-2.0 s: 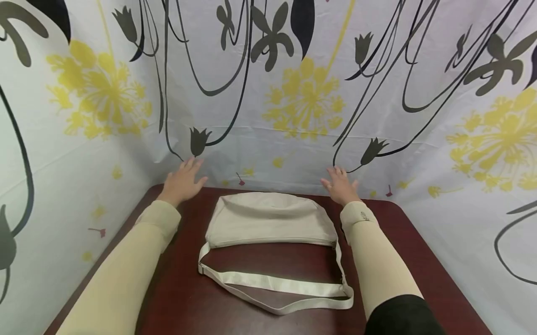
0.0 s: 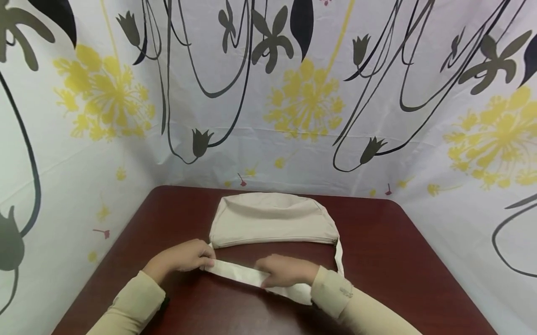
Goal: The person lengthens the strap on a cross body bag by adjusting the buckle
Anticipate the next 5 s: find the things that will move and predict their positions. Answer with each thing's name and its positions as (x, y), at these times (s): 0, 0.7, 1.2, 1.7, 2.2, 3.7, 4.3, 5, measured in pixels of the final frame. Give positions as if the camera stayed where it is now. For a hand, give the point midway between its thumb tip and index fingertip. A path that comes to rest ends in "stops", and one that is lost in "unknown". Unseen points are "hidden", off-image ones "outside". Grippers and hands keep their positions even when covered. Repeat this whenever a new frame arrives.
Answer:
left hand: (218, 267) (216, 249) (217, 245) (215, 241) (215, 245) (214, 253) (216, 259) (222, 256)
right hand: (265, 284) (336, 271) (350, 258) (352, 254) (354, 252) (238, 253) (233, 267) (231, 259)

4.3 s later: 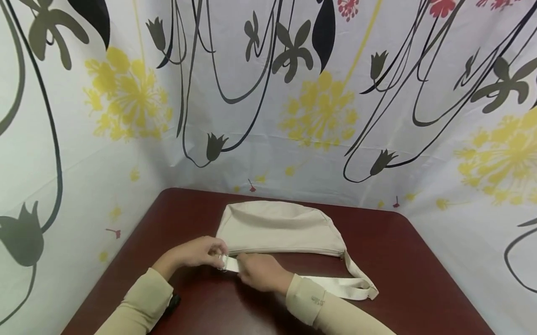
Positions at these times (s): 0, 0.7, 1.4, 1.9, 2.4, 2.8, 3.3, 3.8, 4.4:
right hand: (246, 271) (244, 263) (239, 261) (239, 261) (237, 259) (243, 267) (245, 269) (242, 266) (241, 259)

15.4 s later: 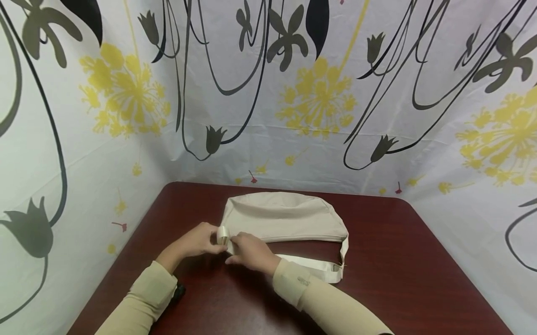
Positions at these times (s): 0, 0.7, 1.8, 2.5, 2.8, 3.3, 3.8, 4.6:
right hand: (234, 256) (235, 252) (243, 253) (246, 254) (246, 254) (247, 254) (249, 254) (252, 255)

